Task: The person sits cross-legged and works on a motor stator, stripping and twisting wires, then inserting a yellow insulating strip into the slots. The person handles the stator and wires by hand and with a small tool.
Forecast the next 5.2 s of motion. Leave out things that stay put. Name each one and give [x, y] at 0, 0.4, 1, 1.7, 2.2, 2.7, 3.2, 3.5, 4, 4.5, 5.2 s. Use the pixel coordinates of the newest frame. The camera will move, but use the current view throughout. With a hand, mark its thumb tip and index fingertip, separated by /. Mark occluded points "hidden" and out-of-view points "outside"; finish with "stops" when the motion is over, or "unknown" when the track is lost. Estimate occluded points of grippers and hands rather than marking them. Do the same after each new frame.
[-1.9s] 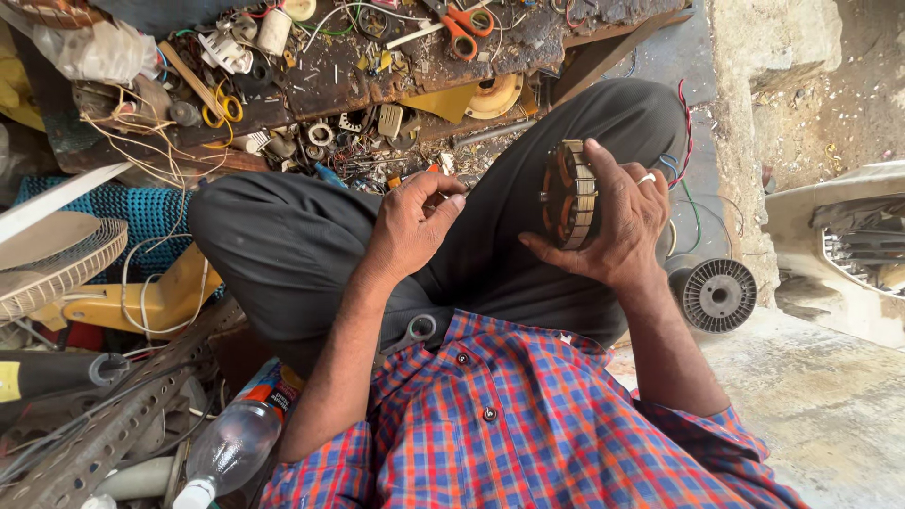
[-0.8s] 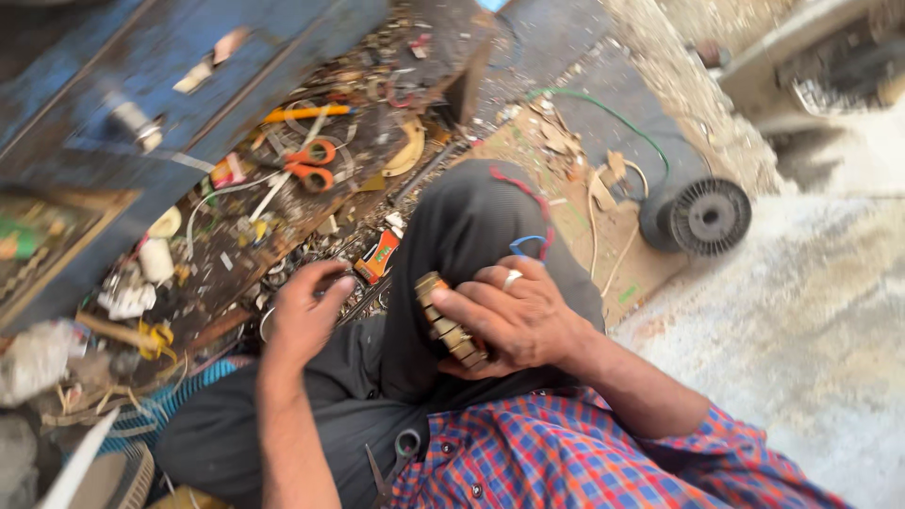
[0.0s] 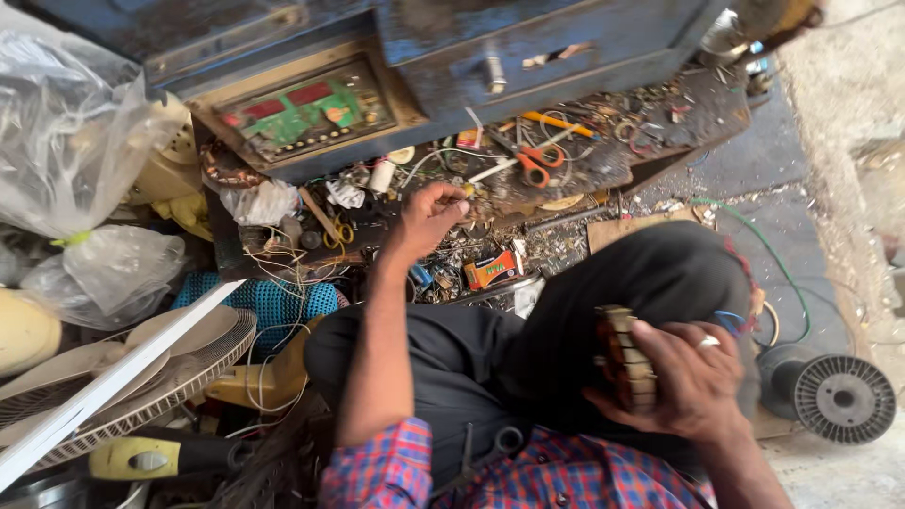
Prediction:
motor stator with copper windings: [624, 359] [642, 353] [627, 349] [630, 342] [628, 351] [631, 343] [638, 353] [682, 423] [678, 452] [669, 453] [671, 447]
yellow insulating strip: hidden hidden hidden hidden hidden [375, 77] [525, 330] [647, 419] [683, 447] [685, 458] [674, 463]
left hand: [467, 208]/[466, 197] [419, 112]/[399, 96] [475, 31]/[465, 25] [487, 52]/[463, 10] unknown
right hand: [592, 386]/[639, 327] [605, 371]/[664, 310] [594, 368]/[650, 307] [597, 369]/[647, 301] [594, 372]/[646, 307] [595, 373]/[648, 299] [607, 411]/[650, 308] [630, 500]/[702, 380] [703, 477]/[678, 390] [697, 476]/[669, 392] [694, 472]/[665, 392]

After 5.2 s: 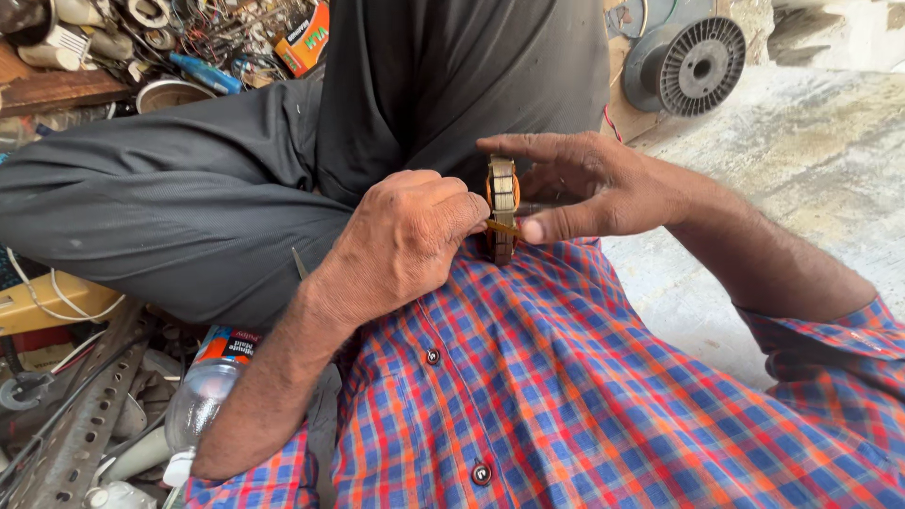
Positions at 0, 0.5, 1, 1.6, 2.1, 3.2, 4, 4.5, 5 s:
motor stator with copper windings: [502, 209] [502, 204] [503, 213] [504, 210] [502, 210] [503, 214] [505, 213] [498, 214] [499, 229]
yellow insulating strip: [502, 228] [499, 219] [448, 193] [470, 196] [472, 171] [500, 233] [412, 174] [485, 217] [458, 212]
left hand: [468, 221]/[474, 222] [471, 215]/[477, 210] [446, 219]/[448, 204] [490, 227]/[481, 226] [480, 211]/[482, 193] [466, 230]/[475, 222] [420, 203]/[425, 195] [483, 238]/[482, 228] [444, 218]/[446, 205]
right hand: [527, 227]/[483, 145] [525, 220]/[485, 138] [535, 231]/[486, 146] [531, 233]/[486, 148] [526, 232]/[487, 144] [527, 233]/[487, 148] [533, 238]/[489, 151] [519, 246]/[486, 153] [530, 250]/[487, 163]

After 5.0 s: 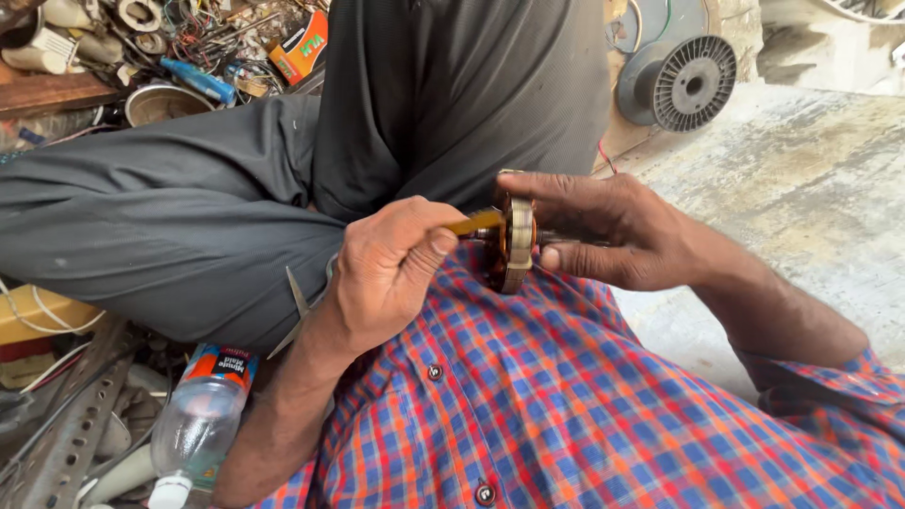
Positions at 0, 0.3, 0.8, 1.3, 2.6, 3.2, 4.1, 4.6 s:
motor stator with copper windings: [515, 240] [520, 228] [514, 227] [516, 225] [518, 227] [519, 216] [511, 229] [511, 230]
yellow insulating strip: [475, 223] [526, 234] [516, 239] [513, 237] [501, 222] [490, 222] [512, 214] [525, 244]
left hand: [461, 229]/[463, 216] [499, 235]/[490, 230] [481, 230]/[483, 233] [484, 228]/[488, 221] [505, 241]/[500, 231] [502, 238]/[494, 234] [483, 216]/[483, 213] [487, 228]/[483, 230]
right hand: [545, 262]/[504, 174] [546, 243]/[504, 163] [547, 243]/[504, 167] [541, 240]/[505, 167] [542, 255]/[508, 176] [536, 241]/[510, 175] [534, 240]/[499, 157] [539, 235]/[497, 166]

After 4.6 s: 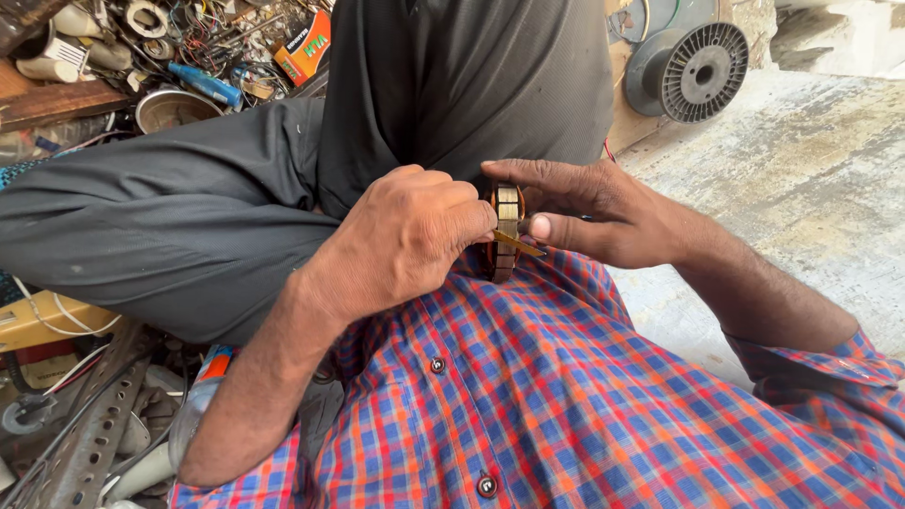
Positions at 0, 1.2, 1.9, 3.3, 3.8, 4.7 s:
yellow insulating strip: [518, 245] [452, 199] [496, 223] [488, 212] [522, 246] [509, 240]
left hand: [480, 229]/[476, 231] [447, 223]/[452, 218] [498, 243]/[491, 235] [470, 217]/[469, 214] [495, 245]/[486, 242] [478, 236]/[488, 225]

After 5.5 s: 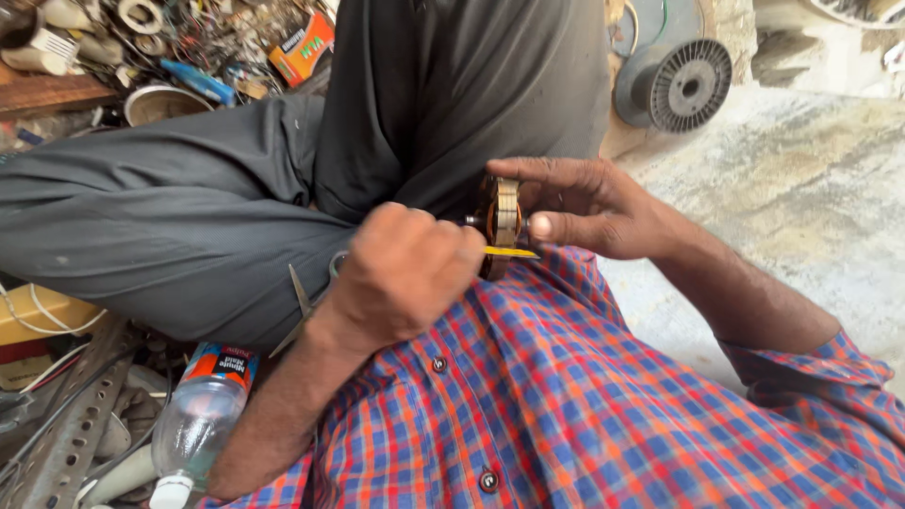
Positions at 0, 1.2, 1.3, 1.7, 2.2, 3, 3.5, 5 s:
motor stator with copper windings: [503, 223] [504, 214] [506, 223] [506, 223] [502, 221] [501, 219] [503, 219] [518, 197]
yellow insulating strip: [509, 252] [475, 233] [483, 234] [521, 231] [508, 237] [503, 234] [504, 236] [385, 207]
left hand: [461, 250]/[465, 235] [492, 250]/[487, 239] [492, 252]/[490, 233] [490, 228]/[484, 223] [479, 234]/[480, 227] [474, 234]/[477, 217] [477, 231]/[478, 222] [373, 217]/[366, 223]
right hand: [531, 237]/[491, 167] [528, 257]/[496, 137] [529, 259]/[488, 145] [529, 251]/[487, 148] [529, 247]/[486, 158] [524, 240]/[488, 159] [526, 238]/[482, 159] [560, 207]/[510, 127]

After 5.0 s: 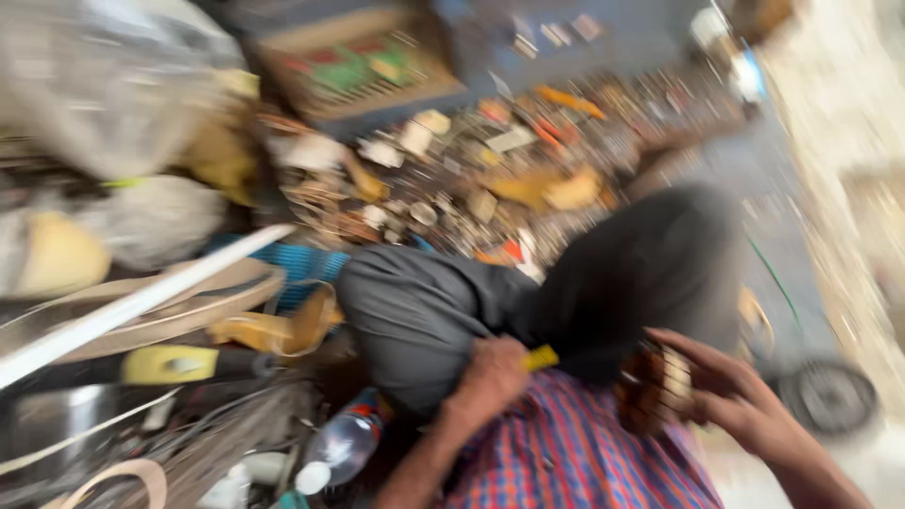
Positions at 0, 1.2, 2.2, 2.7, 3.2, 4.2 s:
motor stator with copper windings: [655, 387] [802, 374] [692, 424] [660, 376] [755, 308] [697, 323]
yellow insulating strip: [539, 359] hidden hidden hidden hidden [418, 226]
grey-handled scissors: hidden hidden hidden hidden [473, 230] [469, 203]
left hand: [527, 362]/[520, 364] [553, 301]/[530, 311] [670, 262]/[644, 281] [589, 215]/[582, 244] [407, 230]/[421, 221] [443, 213]/[436, 221]
right hand: [689, 406]/[660, 340] [852, 424]/[854, 331] [700, 453]/[703, 396] [674, 393]/[686, 349] [780, 326]/[796, 283] [736, 349]/[737, 288]

